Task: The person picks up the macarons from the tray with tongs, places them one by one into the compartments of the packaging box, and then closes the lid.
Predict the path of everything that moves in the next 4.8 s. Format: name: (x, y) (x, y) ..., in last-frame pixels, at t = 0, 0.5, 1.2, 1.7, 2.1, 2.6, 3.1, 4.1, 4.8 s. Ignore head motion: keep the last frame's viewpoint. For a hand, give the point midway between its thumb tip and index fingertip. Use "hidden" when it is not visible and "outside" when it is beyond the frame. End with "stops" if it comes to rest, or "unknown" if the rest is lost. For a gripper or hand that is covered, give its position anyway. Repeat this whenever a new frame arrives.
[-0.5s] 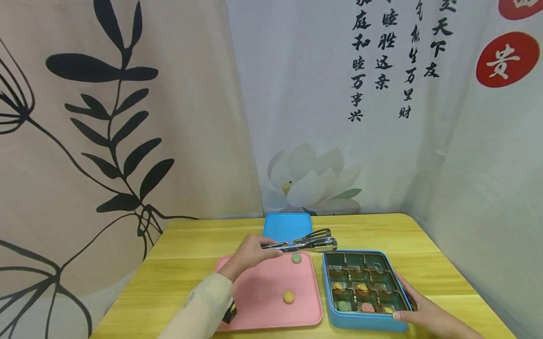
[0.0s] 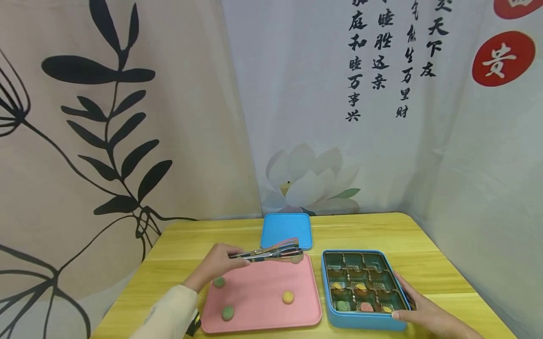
metal tongs: (267, 254) (231, 265) (200, 295) (192, 307) (196, 307) (195, 297) (205, 288) (254, 254) (295, 250)
green macaron: (227, 313) (227, 313) (227, 313) (227, 313) (227, 307) (223, 292) (232, 280) (279, 250) (320, 248)
left hand: (244, 258) (210, 270) (175, 299) (165, 312) (169, 314) (169, 308) (180, 298) (231, 261) (270, 256)

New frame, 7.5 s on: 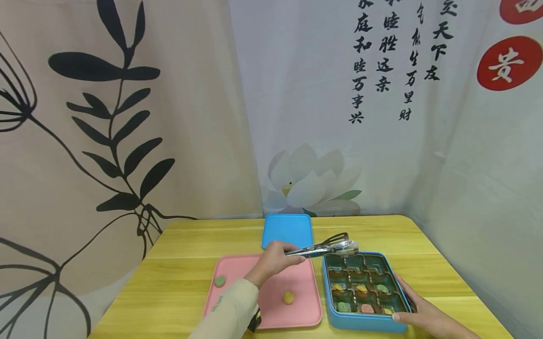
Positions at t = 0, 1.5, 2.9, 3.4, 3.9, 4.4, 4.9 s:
metal tongs: (322, 249) (269, 263) (254, 294) (254, 296) (253, 295) (253, 293) (254, 289)
yellow macaron: (288, 298) (288, 298) (288, 298) (288, 298) (290, 296) (292, 295) (298, 283)
left hand: (298, 257) (248, 267) (232, 298) (233, 301) (232, 301) (231, 300) (233, 296)

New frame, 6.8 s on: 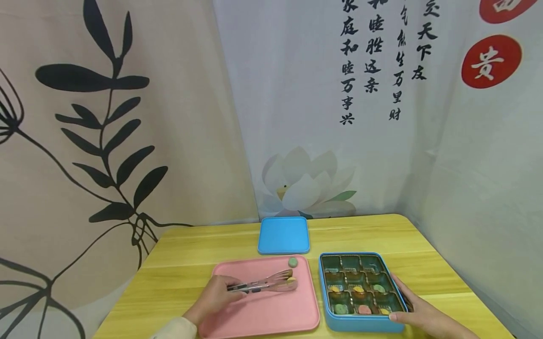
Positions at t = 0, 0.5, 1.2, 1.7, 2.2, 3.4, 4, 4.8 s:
metal tongs: (261, 283) (261, 281) (277, 266) (304, 260) (305, 260) (280, 254) (266, 258) (265, 266)
yellow macaron: (291, 282) (290, 278) (303, 260) (328, 256) (332, 274) stops
left hand: (242, 292) (240, 290) (256, 276) (283, 268) (285, 269) (260, 264) (247, 268) (245, 276)

